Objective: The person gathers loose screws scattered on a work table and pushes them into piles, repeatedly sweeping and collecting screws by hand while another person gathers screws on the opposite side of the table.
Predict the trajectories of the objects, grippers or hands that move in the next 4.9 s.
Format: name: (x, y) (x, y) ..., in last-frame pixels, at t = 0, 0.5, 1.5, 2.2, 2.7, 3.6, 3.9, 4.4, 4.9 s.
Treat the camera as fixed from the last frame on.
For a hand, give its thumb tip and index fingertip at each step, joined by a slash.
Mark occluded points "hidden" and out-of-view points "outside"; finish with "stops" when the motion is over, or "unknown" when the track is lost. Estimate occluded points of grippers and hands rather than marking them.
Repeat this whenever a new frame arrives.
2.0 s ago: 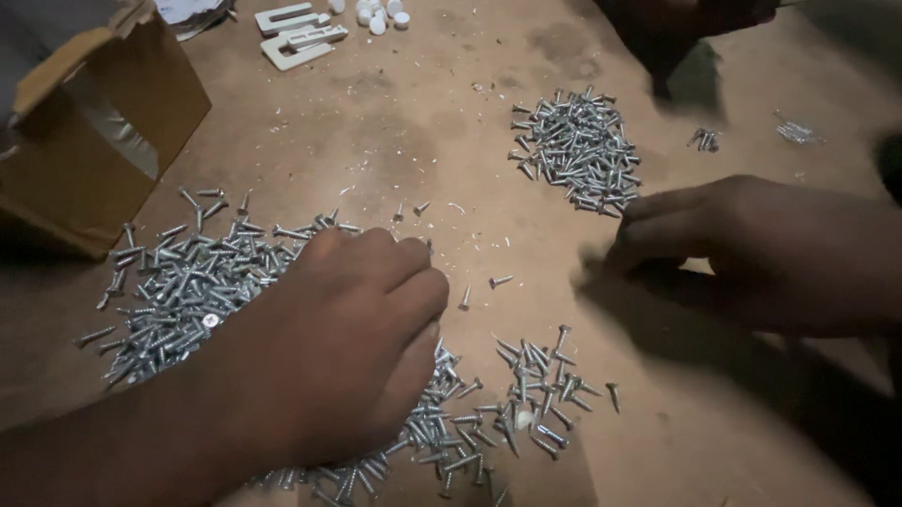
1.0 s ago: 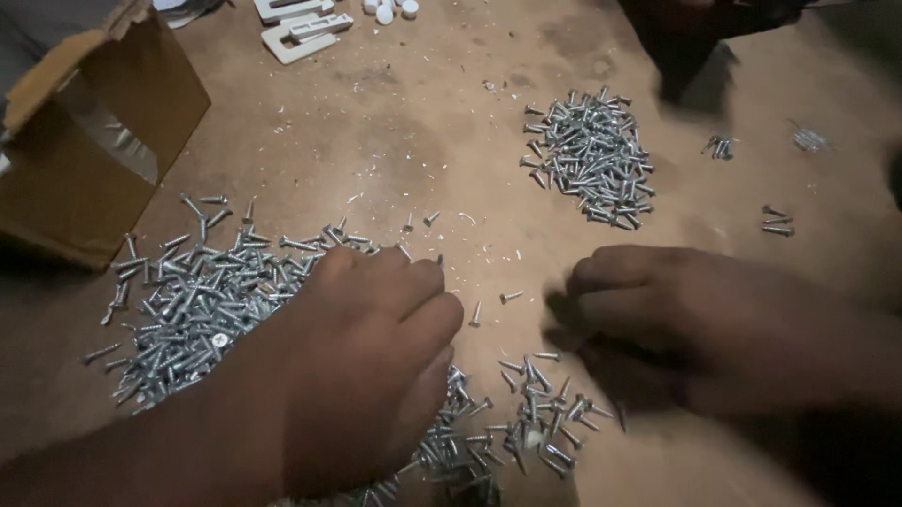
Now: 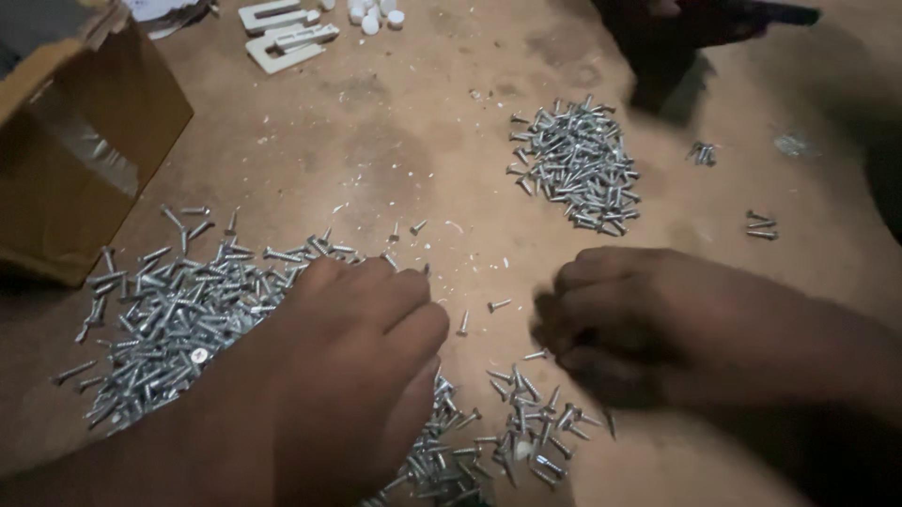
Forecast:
right hand: (581, 377)/(548, 346) (625, 335)/(602, 299) (635, 365)/(585, 353) (644, 369)/(613, 331) (659, 301)/(587, 263) (564, 378)/(496, 331) (557, 403)/(506, 362) (552, 380)/(515, 353) (754, 224)/(762, 238)

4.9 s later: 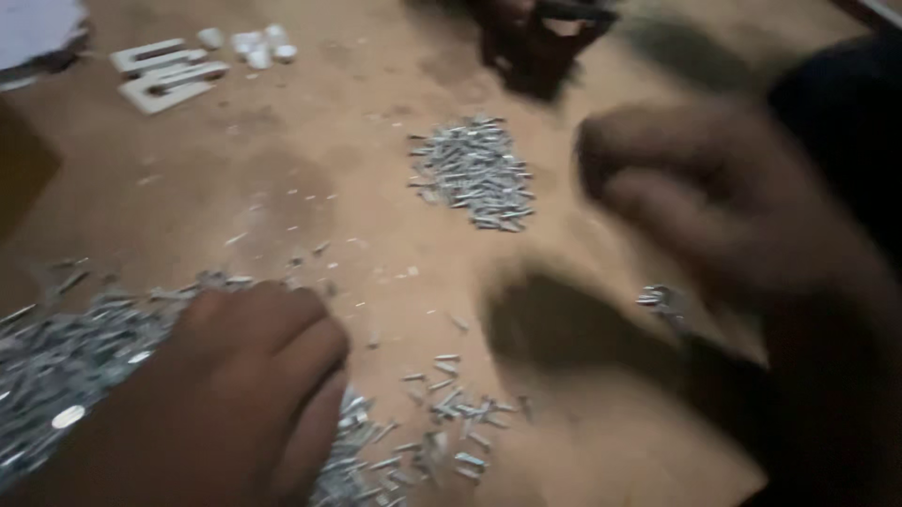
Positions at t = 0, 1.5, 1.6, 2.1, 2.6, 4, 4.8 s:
small bunch of silver screws: (457, 400) (457, 400) (457, 400) (457, 400) (457, 400) (457, 400) (491, 324)
left hand: (332, 403)/(329, 370) (326, 399)/(329, 369) (334, 394)/(329, 377) (334, 392)/(333, 373) (333, 383)/(335, 362) stops
right hand: (616, 199)/(627, 210) (599, 235)/(593, 232) (582, 234)/(556, 221) (492, 340)/(458, 320) (437, 347)/(402, 318) (557, 258)/(509, 248) (517, 339)/(469, 316)

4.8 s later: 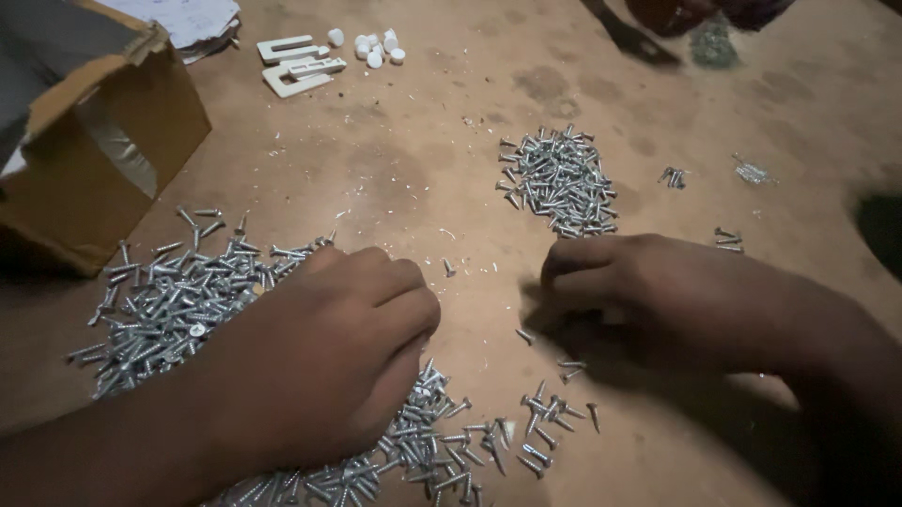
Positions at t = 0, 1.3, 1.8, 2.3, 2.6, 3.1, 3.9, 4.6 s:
right hand: (586, 353)/(538, 324) (686, 231)/(667, 207) (632, 374)/(620, 353) (605, 398)/(558, 351) (599, 347)/(609, 329) (652, 167)/(643, 141) (624, 319)/(584, 299) (631, 458)/(587, 438)

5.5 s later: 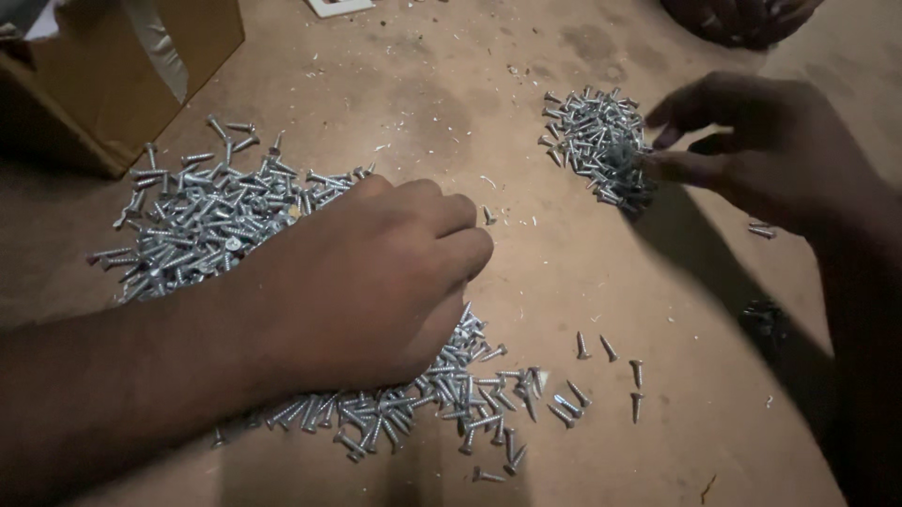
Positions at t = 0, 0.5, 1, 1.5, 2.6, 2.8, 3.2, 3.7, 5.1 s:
left hand: (448, 294)/(445, 283) (446, 296)/(443, 284) (445, 294)/(448, 282) (454, 292)/(448, 283) (397, 301)/(409, 283) (433, 300)/(434, 282) (416, 300)/(483, 263) (419, 268)/(483, 229) (413, 280)/(480, 235)
right hand: (673, 164)/(680, 137) (693, 380)/(632, 326) (625, 393)/(565, 359) (617, 440)/(564, 403) (760, 297)/(737, 278) (736, 286)/(710, 272) (647, 347)/(605, 331) (562, 397)/(530, 367) (648, 401)/(582, 373)

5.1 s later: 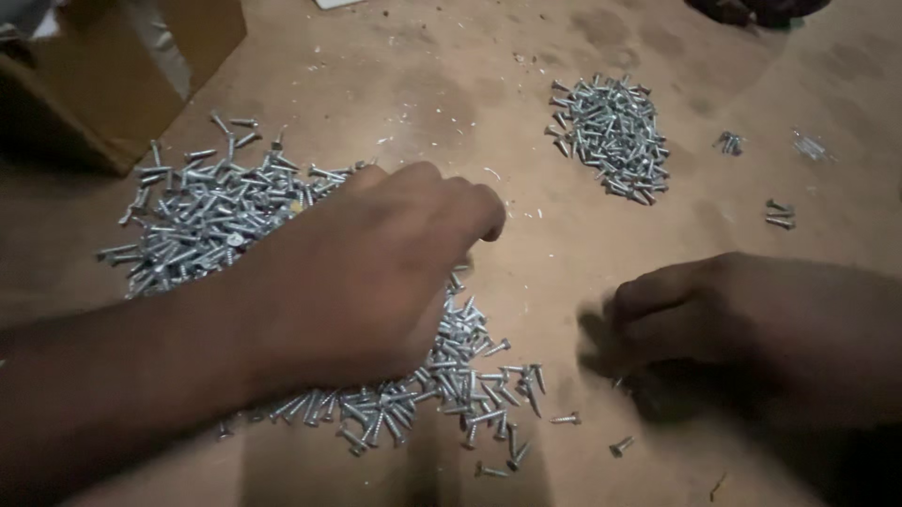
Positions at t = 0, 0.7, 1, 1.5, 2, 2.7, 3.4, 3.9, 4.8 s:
small bunch of silver screws: (521, 383) (521, 383) (527, 382) (562, 381) (578, 365) stops
left hand: (416, 275)/(483, 228) (426, 278)/(484, 230) (421, 276)/(486, 226) (425, 283)/(484, 227) (405, 274)/(469, 234) (370, 289)/(424, 238) (383, 290)/(434, 234) (420, 275)/(477, 236) (426, 274)/(485, 232)
right hand: (658, 398)/(591, 368) (630, 443)/(581, 393) (590, 445)/(525, 369) (603, 393)/(532, 355) (734, 276)/(742, 259) (799, 232)/(773, 221) (813, 168)/(815, 138) (700, 260)/(676, 247) (617, 363)/(567, 345)

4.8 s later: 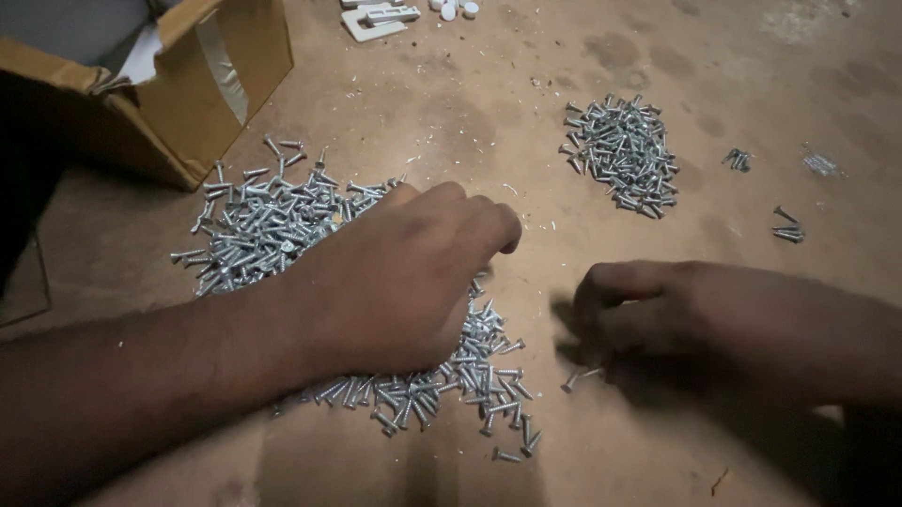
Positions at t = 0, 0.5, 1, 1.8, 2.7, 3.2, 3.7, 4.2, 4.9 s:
left hand: (448, 282)/(503, 244) (448, 285)/(498, 245) (450, 290)/(501, 249) (455, 288)/(473, 274) (385, 305)/(400, 280) (461, 400)/(478, 347) (379, 324)/(382, 302) (372, 275)/(406, 233) (364, 338)/(401, 293)
right hand: (626, 368)/(579, 351) (633, 411)/(578, 396) (657, 207)/(642, 195) (654, 179)/(637, 159) (602, 340)/(553, 290) (548, 392)/(524, 368) (632, 316)/(592, 302) (601, 311)/(570, 286) (889, 210)/(871, 195)

